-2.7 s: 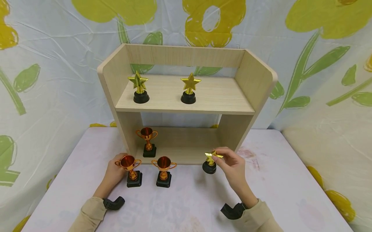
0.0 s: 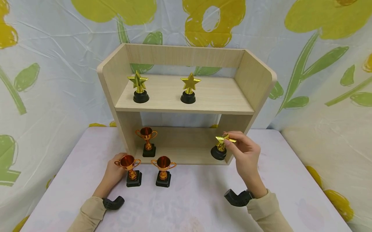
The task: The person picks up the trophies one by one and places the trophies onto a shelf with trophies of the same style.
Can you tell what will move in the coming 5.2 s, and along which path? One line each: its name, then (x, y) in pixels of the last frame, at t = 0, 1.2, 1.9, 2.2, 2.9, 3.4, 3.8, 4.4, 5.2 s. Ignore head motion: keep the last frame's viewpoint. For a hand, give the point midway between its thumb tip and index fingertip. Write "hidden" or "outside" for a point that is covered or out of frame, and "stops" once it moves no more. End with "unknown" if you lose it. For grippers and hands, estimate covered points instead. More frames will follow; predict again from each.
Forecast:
gold star trophy: (221, 147) (225, 140) (226, 136) (227, 133) (229, 130) (231, 125) (232, 120) (233, 115) (234, 108)
right hand: (232, 139) (235, 132) (238, 127) (238, 125) (241, 121) (243, 115) (244, 110) (246, 105) (246, 96)

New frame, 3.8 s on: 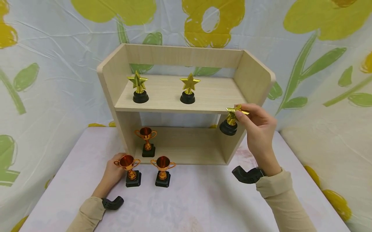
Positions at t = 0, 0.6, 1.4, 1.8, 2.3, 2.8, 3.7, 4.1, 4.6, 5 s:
gold star trophy: (231, 121) (232, 115) (233, 108) (233, 106) (234, 100) (233, 96) (234, 93) stops
right hand: (243, 110) (245, 105) (245, 96) (245, 92) (246, 88) (245, 83) (245, 80) (244, 81) (245, 79) (246, 78)

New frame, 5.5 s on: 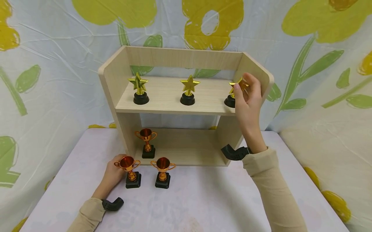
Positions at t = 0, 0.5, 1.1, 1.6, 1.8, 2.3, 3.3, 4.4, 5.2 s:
right hand: (246, 79) (250, 90) (251, 105) (245, 116) (242, 120) (230, 131) (203, 143) (174, 159) (168, 163)

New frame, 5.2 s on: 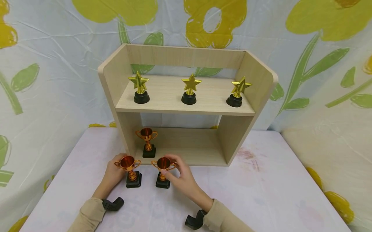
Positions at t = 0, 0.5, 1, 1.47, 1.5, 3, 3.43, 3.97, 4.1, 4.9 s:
bronze cup trophy: (163, 173) (163, 172) (164, 173) (165, 173) (165, 173) (171, 165) (174, 160) (177, 154) (177, 152) (180, 145)
right hand: (169, 164) (169, 164) (170, 164) (170, 163) (170, 163) (177, 155) (181, 150) (185, 143) (186, 141) (189, 133)

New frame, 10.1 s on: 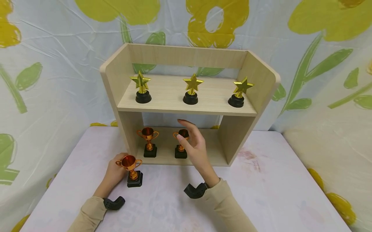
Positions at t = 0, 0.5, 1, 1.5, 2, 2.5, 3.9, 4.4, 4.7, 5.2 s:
right hand: (185, 129) (176, 132) (163, 135) (153, 142) (145, 150) (138, 157) (136, 161) stops

